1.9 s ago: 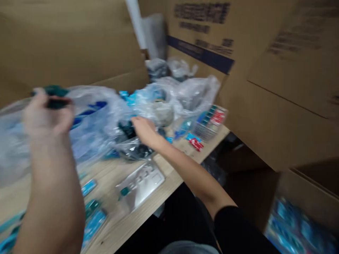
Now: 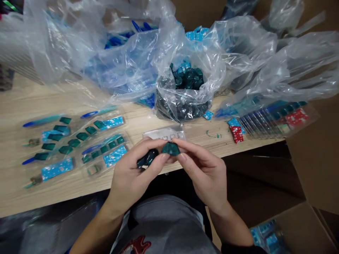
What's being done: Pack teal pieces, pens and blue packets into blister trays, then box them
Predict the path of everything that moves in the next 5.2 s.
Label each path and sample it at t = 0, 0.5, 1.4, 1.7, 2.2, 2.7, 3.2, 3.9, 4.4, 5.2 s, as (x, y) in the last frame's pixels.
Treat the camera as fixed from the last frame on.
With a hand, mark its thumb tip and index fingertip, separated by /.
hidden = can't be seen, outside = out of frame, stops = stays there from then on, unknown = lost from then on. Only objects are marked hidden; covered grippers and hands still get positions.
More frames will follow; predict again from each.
handful of teal pieces: (148, 158) (148, 161) (141, 171) (138, 165) (127, 152) (119, 155) (139, 171) (152, 171) (142, 149) (148, 157)
teal plastic piece: (171, 149) (171, 151) (158, 161) (158, 149) (154, 139) stops
teal plastic piece: hidden hidden hidden hidden hidden (152, 150) (155, 155) (158, 161) (163, 139) (164, 138)
left hand: (165, 153)/(170, 144) (167, 156)/(171, 149) (157, 168)/(159, 164) (151, 162)/(151, 157) (132, 153)/(133, 144) (130, 151)/(132, 150) (149, 160)/(152, 161) (158, 164)/(161, 164) (142, 153)/(145, 138) (151, 158)/(154, 150)
right hand: (174, 158)/(173, 141) (176, 152)/(171, 152) (154, 167)/(148, 152) (156, 152)/(152, 143) (152, 143)/(149, 139) (148, 155)/(141, 145) (154, 155)/(152, 149) (156, 162)/(153, 152) (160, 140)/(158, 138) (156, 154)/(156, 155)

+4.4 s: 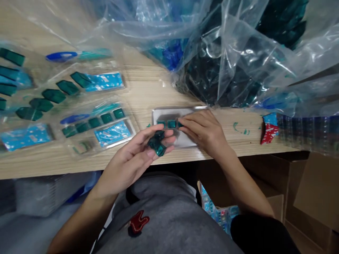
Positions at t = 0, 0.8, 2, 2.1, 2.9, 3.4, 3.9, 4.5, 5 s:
handful of teal pieces: (157, 143) (172, 166) (187, 196) (186, 188) (169, 167) (166, 148) (178, 178) hidden hidden
teal plastic piece: hidden (185, 168) (205, 158) (207, 157) (202, 144) (189, 122) (193, 122) stops
teal plastic piece: hidden hidden hidden hidden hidden hidden (209, 174) outside hidden
left hand: (157, 149)/(163, 127) (175, 166)/(183, 159) (196, 172)/(216, 172) (198, 169)/(215, 164) (182, 161)/(187, 154) (170, 152)/(173, 141) (195, 177)/(193, 178) unknown
right hand: (179, 128)/(175, 123) (187, 167)/(187, 167) (215, 169)/(217, 158) (214, 174)/(220, 160) (201, 146)/(197, 138) (191, 126)/(182, 121) (205, 177)/(202, 173) unknown

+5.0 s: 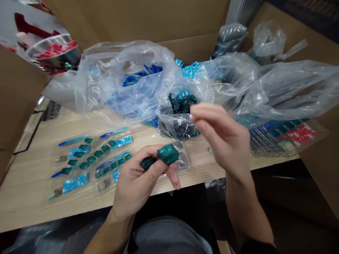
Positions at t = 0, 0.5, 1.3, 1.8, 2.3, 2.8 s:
handful of teal pieces: (155, 159) (179, 99) hidden hidden hidden hidden
teal plastic piece: (168, 153) (193, 148) (177, 150) hidden hidden hidden
clear blister insert tray: (177, 155) (177, 155) (165, 158) (168, 157) (167, 156) (166, 173)
left hand: (166, 159)/(173, 154) (193, 99)/(185, 96) (165, 170)/(165, 174) (163, 169)/(163, 176) (165, 170)/(165, 170) (113, 209)/(131, 204)
right hand: (194, 120)/(183, 110) (192, 152)/(188, 144) (177, 153)/(170, 150) (186, 164)/(182, 153) (189, 166)/(189, 152) (145, 174)/(144, 160)

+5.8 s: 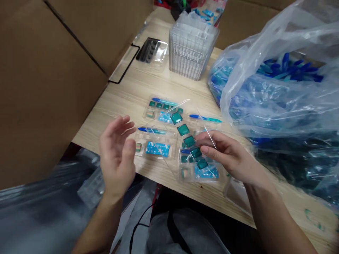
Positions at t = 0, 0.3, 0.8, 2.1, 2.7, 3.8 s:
clear insert with five teal pieces: (190, 143) (154, 125) (154, 142) (142, 139) stops
clear insert with five teal pieces: (202, 145) (202, 145) (202, 145) (192, 125) (205, 126) (204, 153)
blister pack with pen and blue packet: (207, 127) (207, 127) (207, 127) (207, 127) (205, 131) (204, 158)
left hand: (134, 145)/(127, 125) (127, 128)/(121, 116) (135, 145)/(132, 140) (179, 150)/(184, 142) (187, 126)/(189, 118) (187, 161)/(181, 142)
right hand: (198, 149)/(194, 143) (169, 122)/(164, 113) (164, 133)/(157, 129) (229, 147)/(220, 143) (223, 123)/(223, 111) (223, 149)/(221, 143)

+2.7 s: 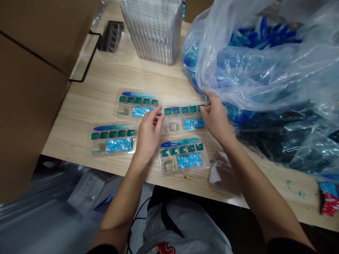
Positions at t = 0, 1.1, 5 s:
clear insert with five teal pieces: (184, 114) (183, 144) hidden
blister pack with pen and blue packet: (184, 119) (183, 148) hidden
left hand: (161, 116)/(162, 107) (158, 154)/(152, 134) unknown
right hand: (202, 107)/(200, 94) (201, 134)/(198, 129) unknown

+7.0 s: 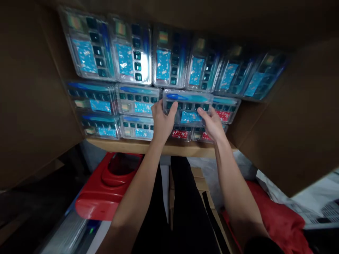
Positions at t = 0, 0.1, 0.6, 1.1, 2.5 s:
blister pack with pen and blue packet: (188, 109) (189, 108) (184, 138) (180, 138) (225, 123)
blister pack with pen and blue packet: (182, 153) (182, 148) (184, 132) (180, 131) (225, 107)
blister pack with pen and blue packet: (183, 146) (183, 142) (184, 126) (180, 125) (183, 132)
blister pack with pen and blue packet: (182, 127) (181, 122) (180, 105) stops
left hand: (176, 101)/(167, 100) (178, 101)/(167, 101) (174, 135)/(164, 128) (170, 141)/(161, 135) (214, 127)/(207, 115)
right hand: (198, 108)/(198, 103) (199, 110)/(197, 105) (194, 140)/(196, 133) (187, 141)/(190, 133) (235, 128)/(239, 117)

